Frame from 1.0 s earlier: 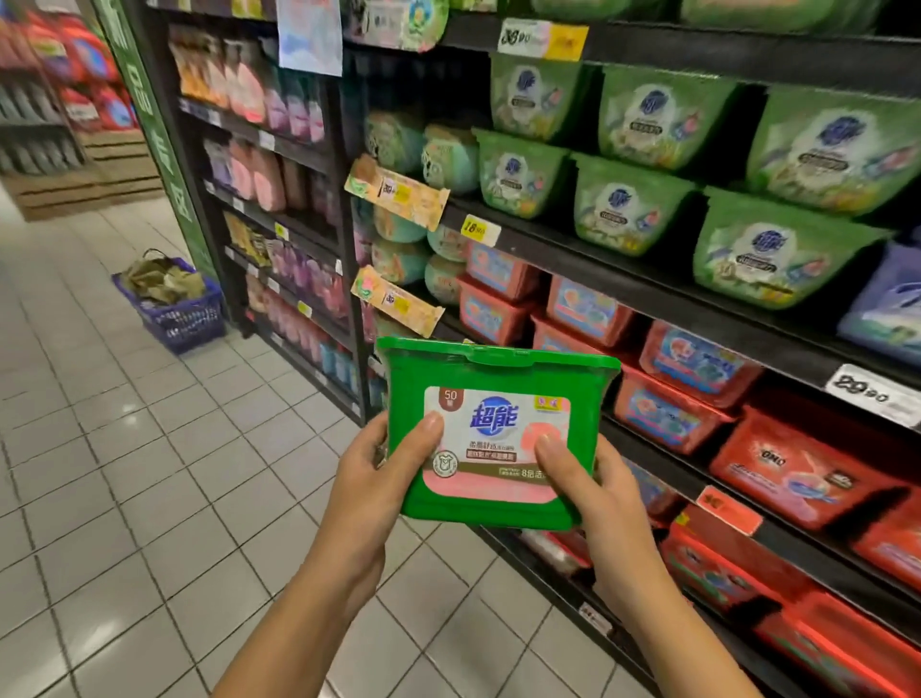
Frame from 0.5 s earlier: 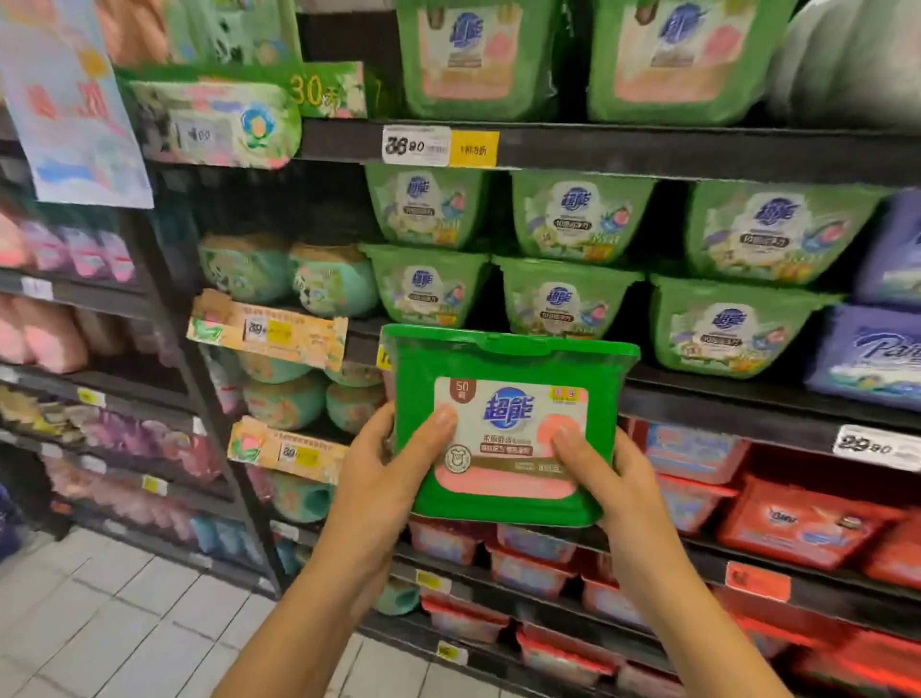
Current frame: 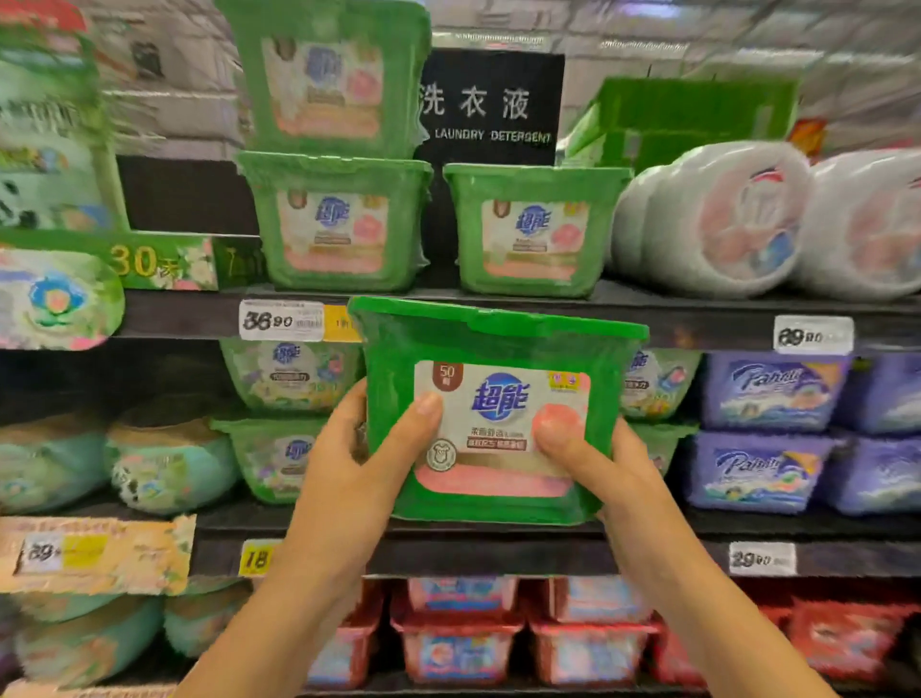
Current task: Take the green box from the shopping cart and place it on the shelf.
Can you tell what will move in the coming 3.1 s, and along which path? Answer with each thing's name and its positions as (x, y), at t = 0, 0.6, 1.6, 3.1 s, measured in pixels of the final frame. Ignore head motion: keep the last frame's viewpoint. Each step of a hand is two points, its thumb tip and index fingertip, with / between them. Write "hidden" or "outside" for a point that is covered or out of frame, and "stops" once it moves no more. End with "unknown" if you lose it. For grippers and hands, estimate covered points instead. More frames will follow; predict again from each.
dark green detergent pod box with pink label: (497, 413) (591, 41) (547, 92) (549, 92)
left hand: (437, 410)/(431, 381) (536, 32)/(528, 72) (511, 87)/(498, 110) (481, 250)/(461, 209)
right hand: (541, 435)/(531, 390) (615, 56)/(618, 47) (571, 122)/(581, 108) (572, 230)/(579, 226)

